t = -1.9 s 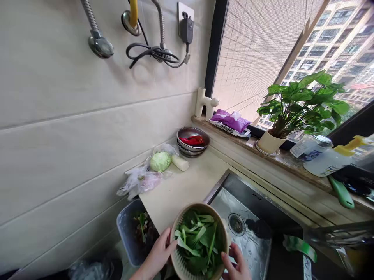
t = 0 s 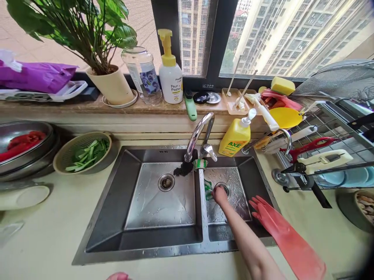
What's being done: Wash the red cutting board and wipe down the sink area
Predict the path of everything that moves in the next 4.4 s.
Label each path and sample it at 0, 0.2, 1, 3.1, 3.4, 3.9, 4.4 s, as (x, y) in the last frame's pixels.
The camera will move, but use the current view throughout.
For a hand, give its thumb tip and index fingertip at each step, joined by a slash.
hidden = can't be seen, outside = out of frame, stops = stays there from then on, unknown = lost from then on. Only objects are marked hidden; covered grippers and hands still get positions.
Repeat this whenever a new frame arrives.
green and white striped dishcloth: (208, 190) (211, 191) (169, 209) (173, 211) stops
chrome gooseneck faucet: (200, 131) (200, 131) (201, 129) (208, 130) stops
right hand: (213, 193)/(213, 192) (216, 192)/(215, 192) (211, 160)/(212, 149) (230, 206)/(223, 206) (227, 203)/(221, 203) (227, 198)/(220, 194) (228, 201)/(224, 200)

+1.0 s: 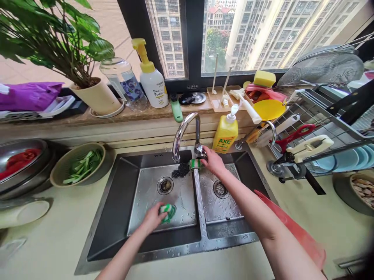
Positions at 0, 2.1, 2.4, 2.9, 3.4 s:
left hand: (167, 209)/(166, 203) (180, 236)/(178, 230) (183, 232)/(181, 227) (184, 235)/(184, 228) (184, 238)/(184, 232)
right hand: (203, 159)/(203, 147) (229, 202)/(222, 202) (227, 200)/(220, 200) (226, 194)/(219, 191) (227, 197)/(223, 196)

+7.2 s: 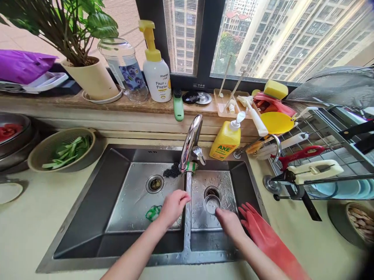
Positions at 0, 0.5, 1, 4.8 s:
green and white striped dishcloth: (154, 213) (154, 213) (154, 213) (174, 195)
round metal sink strainer: (212, 205) (213, 197) stops
chrome gooseneck faucet: (193, 138) (193, 138) (189, 133) (185, 126)
left hand: (188, 198)/(188, 203) (151, 195)/(152, 200) (163, 186)/(163, 188) (169, 182)/(173, 186)
right hand: (220, 214)/(216, 217) (215, 194)/(213, 190) (178, 152)/(175, 146) (178, 178)/(174, 182)

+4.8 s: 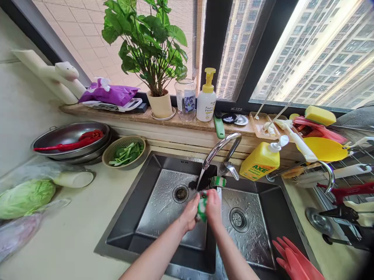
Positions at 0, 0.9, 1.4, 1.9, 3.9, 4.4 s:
green and white striped dishcloth: (202, 208) (218, 203) (218, 203) (218, 203) hidden (187, 185)
steel cleaver with black handle: hidden hidden hidden (241, 275) (174, 208) (171, 215)
right hand: (212, 190)/(206, 194) (266, 255)/(270, 241) unknown

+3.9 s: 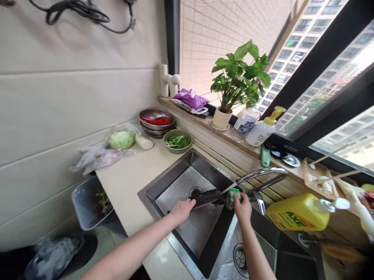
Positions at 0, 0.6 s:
left hand: (189, 211)/(194, 209) (187, 197)/(189, 199)

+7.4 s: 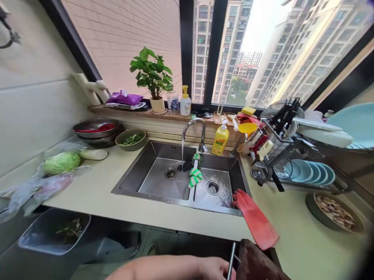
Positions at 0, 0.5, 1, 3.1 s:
green and white striped dishcloth: (195, 177) (193, 177) (191, 176) (177, 156)
dark red cutting board with metal handle: (258, 264) (166, 203) (155, 173) (167, 177)

